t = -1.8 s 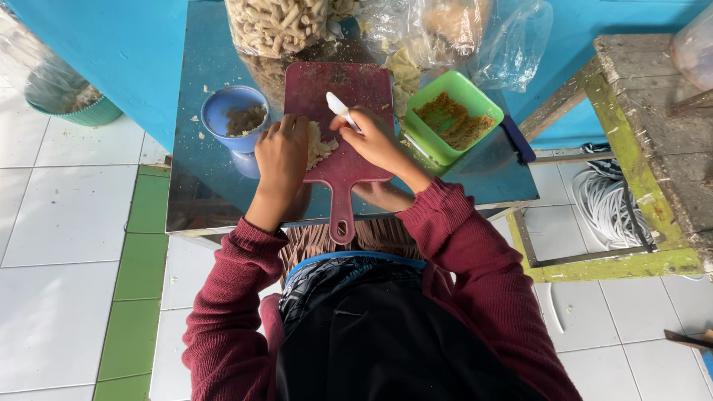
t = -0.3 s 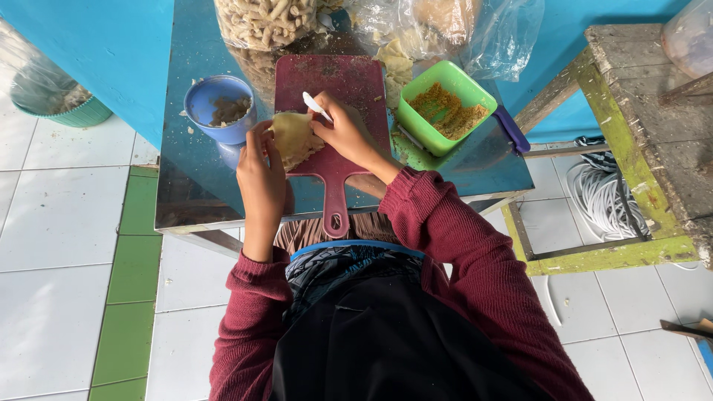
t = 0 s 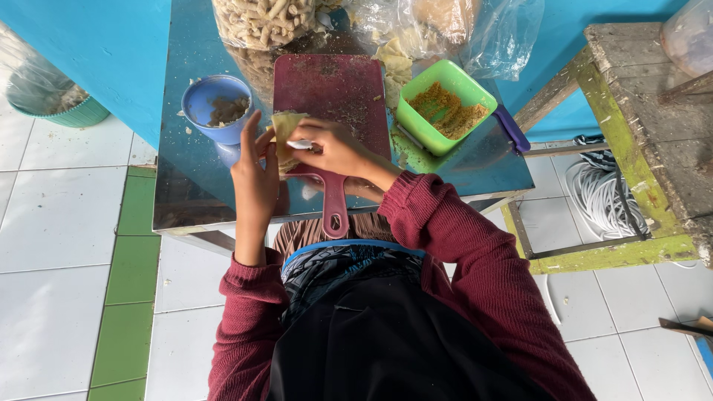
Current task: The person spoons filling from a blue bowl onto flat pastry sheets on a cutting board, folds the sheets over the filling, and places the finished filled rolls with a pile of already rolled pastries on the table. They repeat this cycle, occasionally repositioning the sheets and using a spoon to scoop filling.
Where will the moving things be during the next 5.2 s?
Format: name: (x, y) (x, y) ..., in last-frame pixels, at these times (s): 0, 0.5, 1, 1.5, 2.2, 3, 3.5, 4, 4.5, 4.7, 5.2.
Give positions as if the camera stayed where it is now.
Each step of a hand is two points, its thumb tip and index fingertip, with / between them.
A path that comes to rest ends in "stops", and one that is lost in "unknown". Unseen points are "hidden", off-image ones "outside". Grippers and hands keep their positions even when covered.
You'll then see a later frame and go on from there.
white plastic spoon: (306, 146) (304, 146) (300, 144) (299, 143) (304, 125) (356, 91) (375, 98) (376, 97) (371, 107) stops
left hand: (269, 146)/(255, 113) (272, 159)/(251, 124) (275, 160)/(262, 144) (274, 147)/(270, 145) (279, 160)/(277, 158) (339, 130)/(322, 106) (347, 122)/(330, 118) (345, 124)/(335, 116) (336, 123)/(339, 122) stops
right hand: (295, 153)/(293, 141) (288, 153)/(289, 144) (289, 155)/(286, 145) (287, 151)/(284, 138) (290, 129)/(294, 126) (340, 97)/(336, 99) (354, 114)/(351, 113) stops

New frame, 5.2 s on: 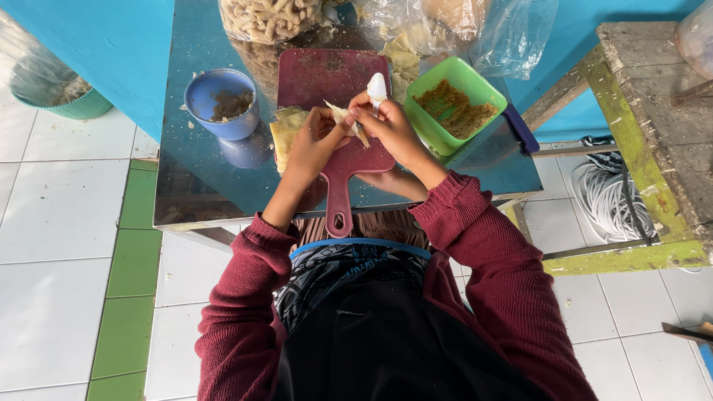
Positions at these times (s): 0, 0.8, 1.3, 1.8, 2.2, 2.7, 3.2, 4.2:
white plastic spoon: (377, 100) (407, 85) (364, 108) (369, 121) (372, 120) (358, 131) (373, 127) (374, 129)
stack of pastry sheets: (285, 135) (308, 133) (302, 132) (292, 139) stops
torn pastry scrap: (349, 121) (380, 95) hidden hidden hidden hidden hidden hidden
thin pastry sheet: hidden (316, 112) (293, 123) (352, 142) (358, 141) (361, 146) stops
left hand: (343, 120)/(340, 122) (307, 120)/(303, 105) (292, 124)/(277, 99) (345, 159)/(346, 147) (350, 149)/(346, 148) (351, 166)/(354, 151) stops
right hand: (357, 110)/(353, 110) (401, 79)/(395, 81) (369, 108)/(370, 103) (377, 124)/(373, 115) (378, 124)/(370, 114) (374, 134)/(359, 132) (387, 124)/(375, 124) (389, 137)/(373, 134)

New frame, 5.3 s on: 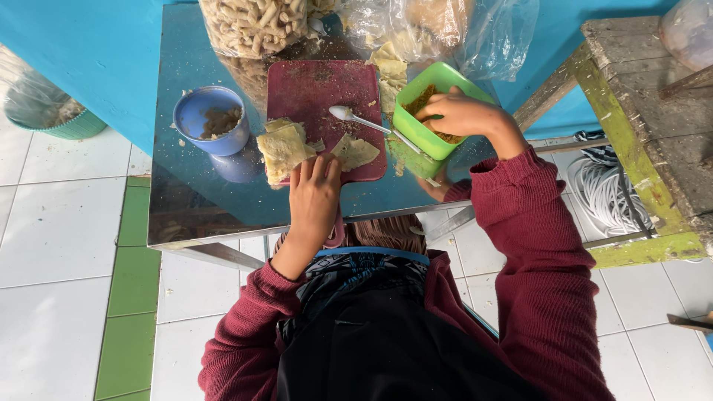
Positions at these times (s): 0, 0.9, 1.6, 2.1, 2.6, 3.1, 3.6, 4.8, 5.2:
left hand: (335, 177)/(337, 161) (334, 169)/(325, 163) (338, 166)/(325, 164) (355, 168)/(331, 158) (342, 159)/(332, 155) (348, 159)/(346, 157) (353, 162)/(349, 158) (354, 164)/(347, 159) (352, 157)/(347, 152)
right hand: (432, 128)/(418, 119) (434, 98)/(433, 96) (360, 164)/(355, 157) (355, 158)/(356, 154) (359, 155)/(360, 152) (376, 155)/(380, 151) (363, 158)/(363, 150) stops

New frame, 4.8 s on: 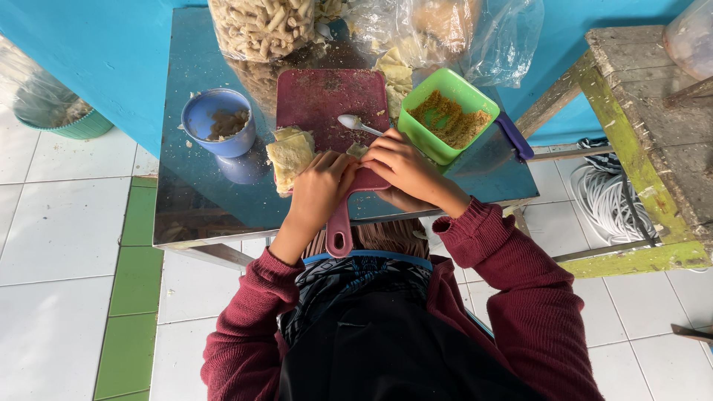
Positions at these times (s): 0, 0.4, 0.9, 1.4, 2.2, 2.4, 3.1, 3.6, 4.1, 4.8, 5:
thin pastry sheet: (358, 156) (360, 161) (357, 153) (357, 154) (356, 147) (356, 148) (353, 139) (349, 142) (347, 133) (348, 91) (346, 89)
left hand: (358, 168)/(350, 163) (356, 161)/(351, 156) (350, 175)/(354, 162) (353, 154)/(348, 151) (343, 151)/(346, 143) (348, 153)/(344, 151) (342, 147)/(345, 138) (289, 147)/(288, 136) (327, 161)/(355, 134) (281, 153)/(287, 123) (286, 146)/(285, 143)
right hand: (368, 167)/(366, 162) (367, 162)/(369, 158) (374, 178)/(371, 167) (368, 160)/(366, 152) (367, 152)/(363, 143) (366, 155)/(363, 146) (362, 151)/(356, 142) (363, 138)/(351, 137) (368, 132)/(351, 125) (358, 88)/(357, 84) (354, 90)/(358, 82)

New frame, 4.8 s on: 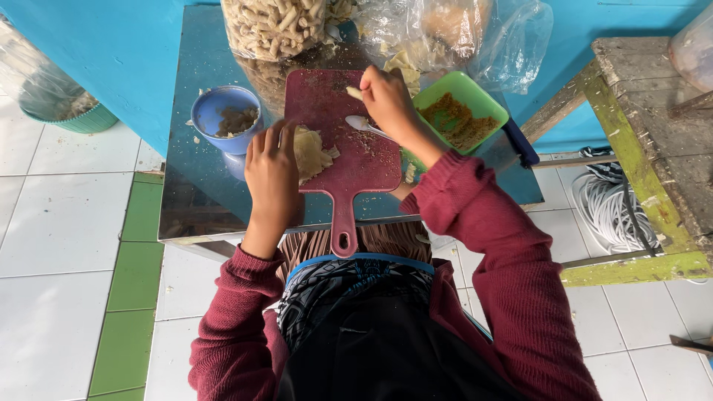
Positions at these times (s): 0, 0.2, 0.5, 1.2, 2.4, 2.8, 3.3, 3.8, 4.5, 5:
white plastic spoon: (373, 130) (373, 130) (373, 130) (391, 107) (329, 146) (333, 154) (337, 161) (336, 156) (341, 164) (343, 169)
blue bowl of filling: (227, 118) (227, 118) (227, 118) (227, 118) (257, 108) (309, 120) (316, 133) (300, 136) (304, 143) (290, 141)
thin pastry sheet: hidden hidden hidden (375, 148) (364, 165) stops
left hand: (286, 152)/(293, 123) (291, 145)/(290, 142) (294, 144)/(290, 139) (361, 149)/(368, 140) (286, 138)/(214, 93) (310, 154)/(301, 141) (317, 165)/(316, 151) (302, 169)/(291, 166) (305, 176)/(299, 170) (305, 169)/(264, 149)
right hand: (364, 90)/(364, 86) (361, 92)/(364, 84) (376, 121)/(375, 116) (398, 123)/(392, 108) (351, 157)/(327, 144) (331, 152)/(313, 141) (341, 164)/(325, 169) (341, 160)/(325, 150) (319, 169)/(309, 170) (349, 164)/(333, 166)

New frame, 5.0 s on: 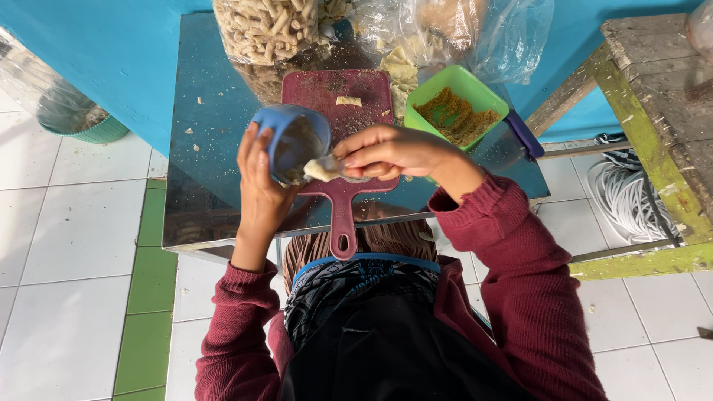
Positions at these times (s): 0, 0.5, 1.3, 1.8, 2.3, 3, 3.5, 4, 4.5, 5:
white plastic spoon: (340, 170) (378, 146) (368, 144) (369, 147) (371, 146) (359, 127) (367, 130) stops
blue bowl of filling: (290, 144) (218, 137) stops
left hand: (307, 170)/(262, 153) (255, 154)/(160, 132) (357, 196)/(356, 178) (363, 192)/(362, 172) (360, 190)/(362, 172) (353, 189)/(356, 172) (344, 183)/(339, 173) (345, 172)/(336, 171) (352, 168)/(346, 158) (354, 173)/(344, 161)
right hand: (350, 164)/(333, 167) (388, 150)/(369, 142) (386, 148)/(366, 150) (386, 160)/(363, 148) (385, 157)/(364, 148) (373, 138)/(367, 128) (474, 123)/(474, 131) (448, 136)/(446, 134) (449, 116)/(449, 114) (378, 143)/(382, 143)

